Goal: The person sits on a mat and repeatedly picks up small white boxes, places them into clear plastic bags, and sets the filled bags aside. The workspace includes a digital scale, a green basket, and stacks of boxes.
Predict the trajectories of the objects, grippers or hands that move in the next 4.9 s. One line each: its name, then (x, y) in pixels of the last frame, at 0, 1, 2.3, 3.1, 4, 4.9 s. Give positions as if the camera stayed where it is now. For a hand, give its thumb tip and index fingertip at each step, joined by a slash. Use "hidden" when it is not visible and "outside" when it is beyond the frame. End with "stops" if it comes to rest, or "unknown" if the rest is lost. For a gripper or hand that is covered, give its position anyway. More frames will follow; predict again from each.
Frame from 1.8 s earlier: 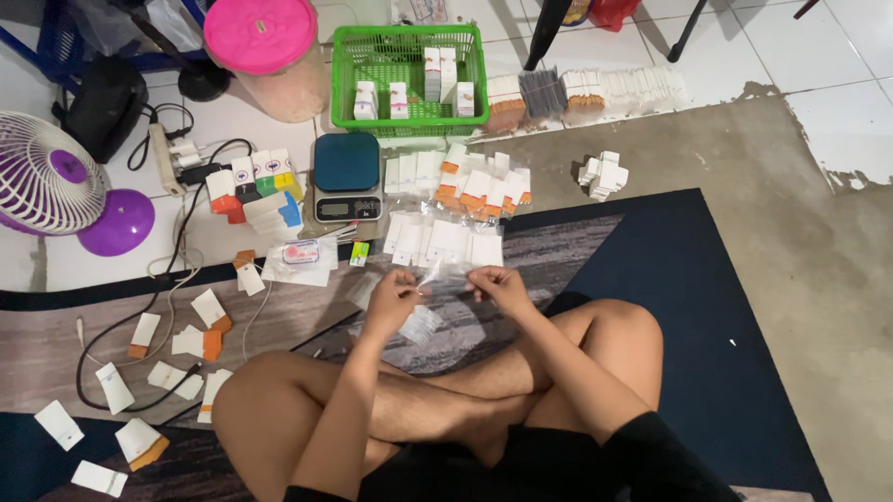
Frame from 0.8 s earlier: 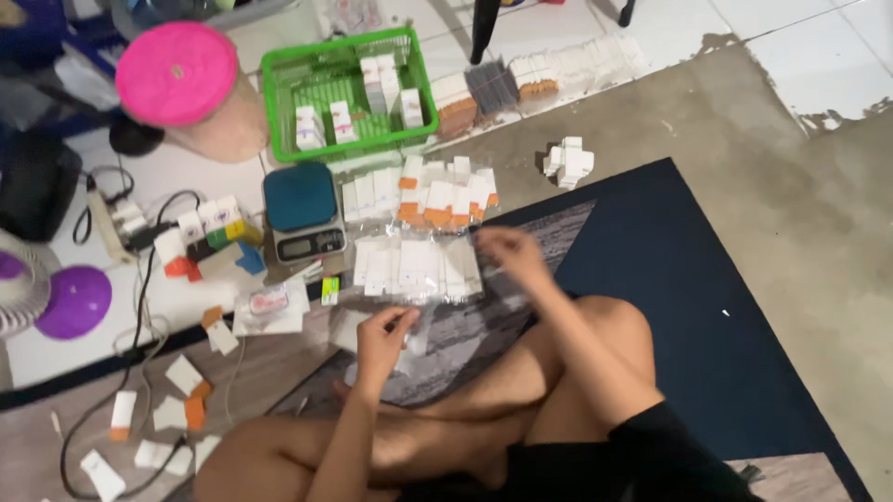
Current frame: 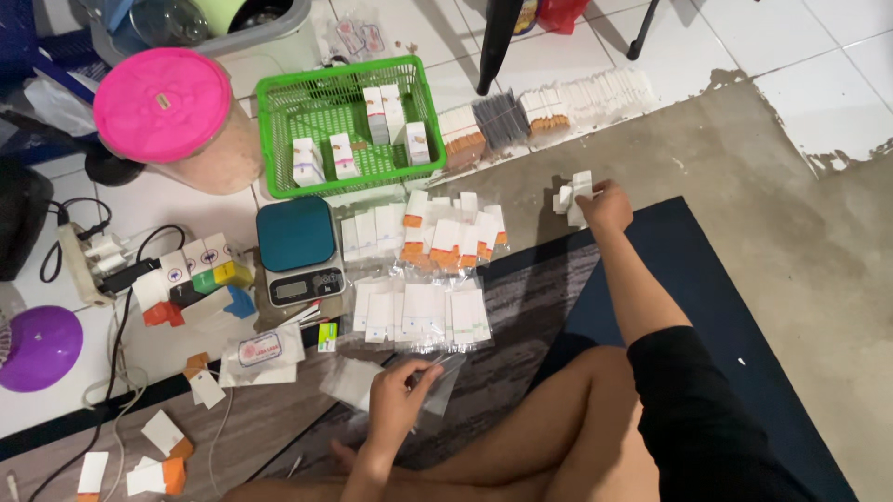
clear plastic bag: (441, 383) (424, 396) (429, 437) (435, 437) (445, 429) (419, 431)
small white flat box stack: (582, 192) (484, 288) (480, 410) (470, 411) (462, 431) (418, 435)
left hand: (439, 374)/(433, 373) (420, 383)/(419, 381) (417, 420)/(420, 410) (426, 419)/(427, 411) (438, 419)/(442, 411) (422, 390)/(419, 385)
right hand: (579, 198)/(597, 195) (508, 295)/(505, 288) (488, 404)/(487, 393) (486, 402)/(482, 397) (494, 416)/(487, 411) (434, 414)/(434, 414)

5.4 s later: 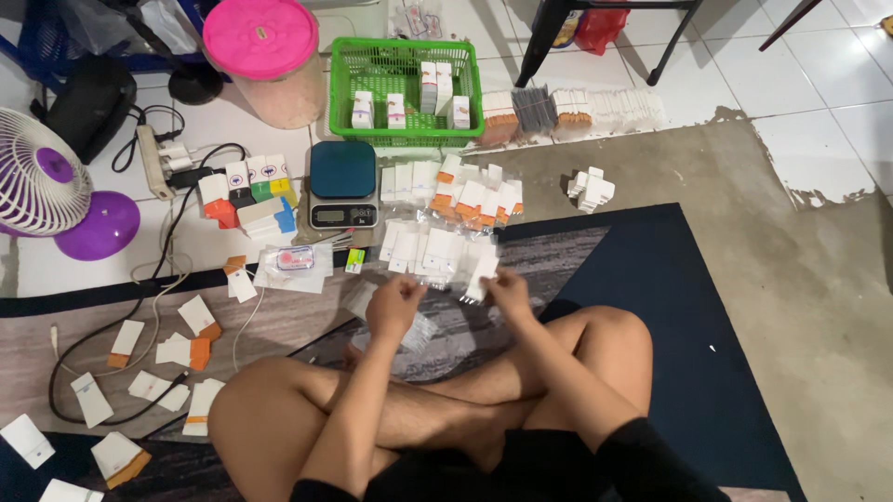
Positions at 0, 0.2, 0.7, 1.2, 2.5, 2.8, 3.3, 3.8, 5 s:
clear plastic bag: (480, 278) (480, 259) stops
small white flat box stack: (481, 275) (482, 255) stops
clear plastic bag: hidden hidden (409, 311) (441, 288) (454, 291) (457, 285) (459, 288) (450, 295) (447, 285)
small white flat box stack: hidden hidden hidden hidden (595, 177) (587, 181) (583, 243) (561, 234) (455, 274)
left hand: (430, 287)/(417, 286) (417, 324)/(401, 326) (406, 310)/(400, 312) (415, 294)/(415, 294) (447, 285)/(447, 290) (448, 285)/(446, 293) (452, 285)/(449, 290) (444, 286)/(442, 288) (443, 285)/(440, 284)
right hand: (481, 279)/(488, 277) (486, 262)/(495, 253) (493, 266)/(491, 263) (470, 277)/(465, 278) (600, 186)/(599, 173) (594, 192)/(599, 181) (591, 253)/(593, 247) (577, 246)/(576, 241) (474, 258)/(477, 246)

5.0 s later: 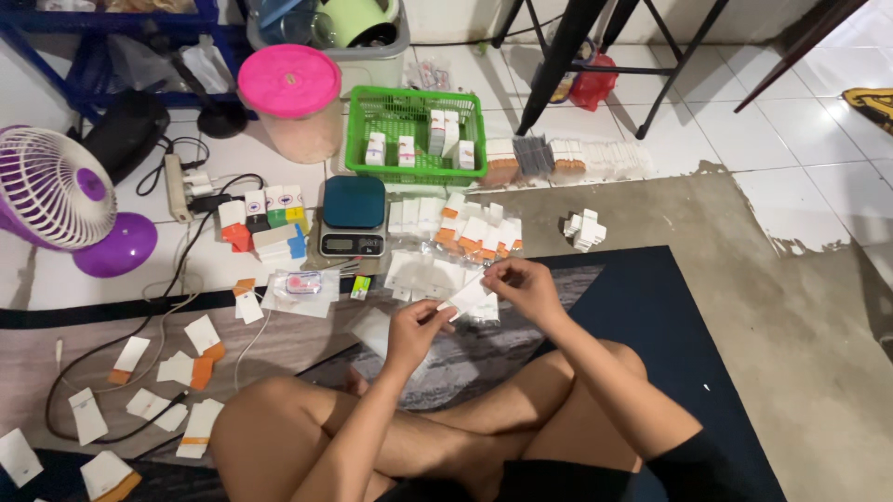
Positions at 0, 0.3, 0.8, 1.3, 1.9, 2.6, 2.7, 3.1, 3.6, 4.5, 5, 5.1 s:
clear plastic bag: (458, 310) (455, 325) (447, 328) (461, 332) (474, 292) stops
small white flat box stack: (466, 298) (456, 327) (447, 329) (463, 329) (476, 288) stops
clear plastic bag: hidden hidden hidden hidden hidden (429, 327) (437, 326) (454, 316) (453, 344) (462, 324) (468, 317) (469, 319)
left hand: (451, 311)/(448, 311) (456, 320)/(453, 315) (445, 312)/(441, 309) (449, 329)/(446, 328) (409, 353)/(394, 348) (419, 333)/(418, 332) (425, 335)/(427, 333) (421, 331)/(426, 322) (447, 337)/(448, 335) (453, 318)/(455, 322) (462, 316)/(457, 324) (460, 316)/(456, 322)
right hand: (483, 285)/(486, 275) (466, 308)/(469, 303) (461, 329)/(464, 302) (465, 327)/(467, 328) (479, 289)/(487, 285) (461, 308)/(462, 302) (462, 308)/(456, 305) (481, 305)/(479, 302) (462, 332)/(459, 318) (576, 234)/(580, 231) (582, 228)/(597, 226) (583, 226)/(595, 224)

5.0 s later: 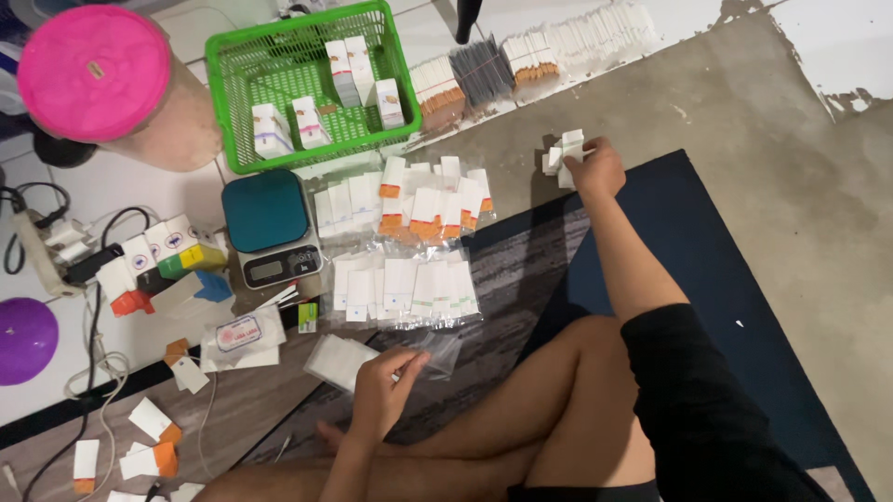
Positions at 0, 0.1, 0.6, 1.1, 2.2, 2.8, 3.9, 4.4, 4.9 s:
clear plastic bag: (435, 357) (436, 361) (426, 392) (421, 394) (414, 429) (410, 420) (451, 338) (451, 287) (448, 300)
small white flat box stack: (573, 153) (574, 152) (598, 274) (587, 274) (425, 410) (412, 422) (451, 336) (451, 284) (447, 295)
left hand: (426, 361)/(424, 368) (423, 362)/(422, 367) (412, 375)/(415, 367) (404, 379)/(407, 373) (403, 417)/(397, 403) (406, 389)/(397, 377) (401, 358)/(384, 347) (377, 368)/(364, 361) (359, 363)/(366, 365)
right hand: (570, 158)/(589, 151) (570, 158)/(586, 150) (616, 284)/(615, 272) (605, 283)/(604, 273) (454, 395)/(450, 381) (408, 405)/(410, 398) (455, 322)/(462, 326) (453, 290)/(460, 280) (424, 333)/(423, 319)

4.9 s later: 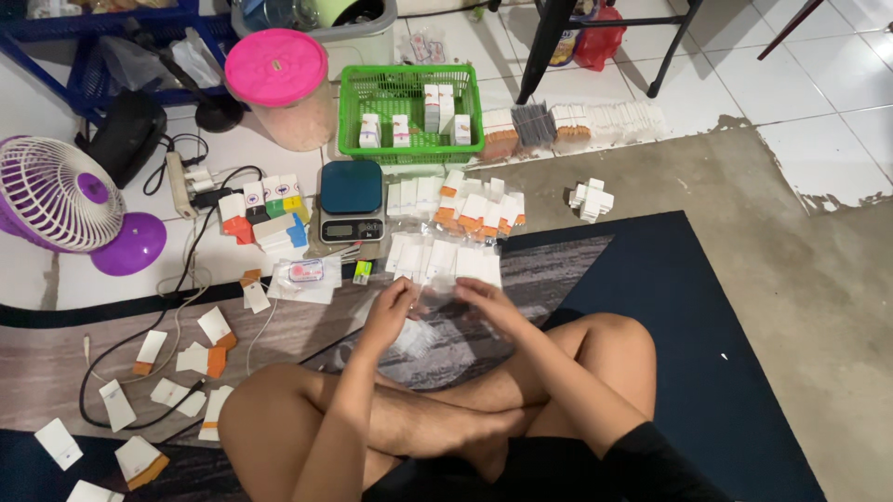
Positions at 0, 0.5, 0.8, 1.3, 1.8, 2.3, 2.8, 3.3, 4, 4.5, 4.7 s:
clear plastic bag: (434, 296) (454, 291) (460, 306) (458, 321) (462, 312) (462, 318) (453, 322) (460, 317) (470, 324) (462, 298) (459, 308)
small white flat box stack: hidden hidden hidden hidden (594, 202) (603, 265) (615, 299) (546, 267) (482, 313) (469, 290) (460, 306)
left hand: (411, 297)/(415, 301) (420, 294)/(422, 293) (452, 307)/(443, 284) (453, 306)/(455, 307) (458, 305)/(452, 310) (461, 301)/(457, 306) (450, 307)/(450, 304) (459, 304)/(461, 299) (460, 320)/(456, 315) (448, 306)/(445, 300) (450, 307)/(446, 301)
right hand: (464, 290)/(463, 285) (485, 278)/(482, 293) (474, 307)/(473, 307) (555, 242)/(547, 240) (601, 211)/(602, 196) (610, 276)/(611, 267) (629, 315)/(632, 309) (566, 280)/(565, 270) (505, 311)/(504, 309) (490, 287)/(491, 271) (483, 292)/(482, 283)

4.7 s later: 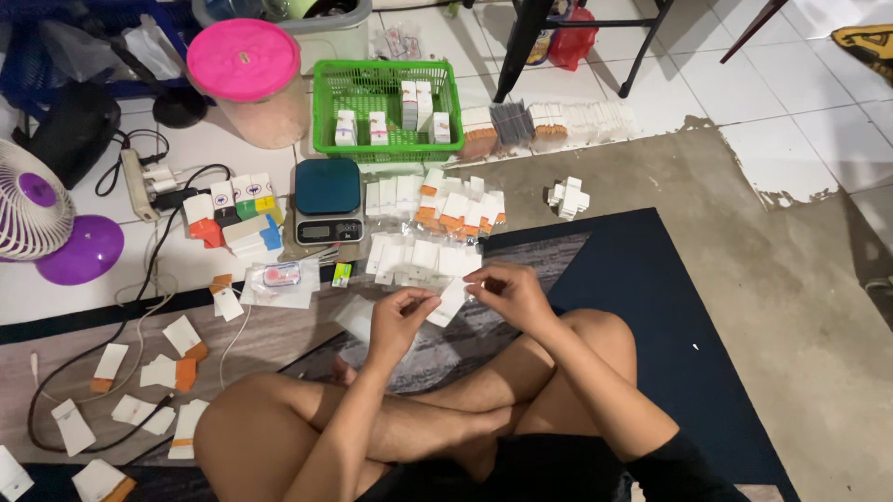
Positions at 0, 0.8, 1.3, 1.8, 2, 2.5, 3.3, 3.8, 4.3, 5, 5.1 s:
clear plastic bag: (446, 303) (442, 317) (464, 302) (464, 272) stops
small white flat box stack: (448, 301) (442, 317) (465, 299) (464, 268) stops
clear plastic bag: hidden hidden hidden hidden hidden (418, 306) (431, 333) (431, 324) (430, 316) (445, 310) (444, 309)
left hand: (437, 302)/(433, 296) (436, 307)/(426, 295) (423, 321)/(413, 319) (388, 339)/(370, 331) (377, 340)/(367, 337) (406, 313)/(404, 314) (430, 322)/(424, 321) (426, 306)/(425, 331) (427, 297)/(428, 297) (442, 296)/(441, 302) (442, 296)/(441, 301)
right hand: (472, 286)/(471, 277) (450, 318)/(451, 314) (473, 298)/(475, 299) (456, 284)/(459, 270) (465, 287)/(467, 274) (442, 298)/(444, 284) (436, 310)/(438, 324) (441, 296)/(448, 312) (525, 223)/(521, 227) (567, 199)/(582, 197) (569, 200)/(583, 195)

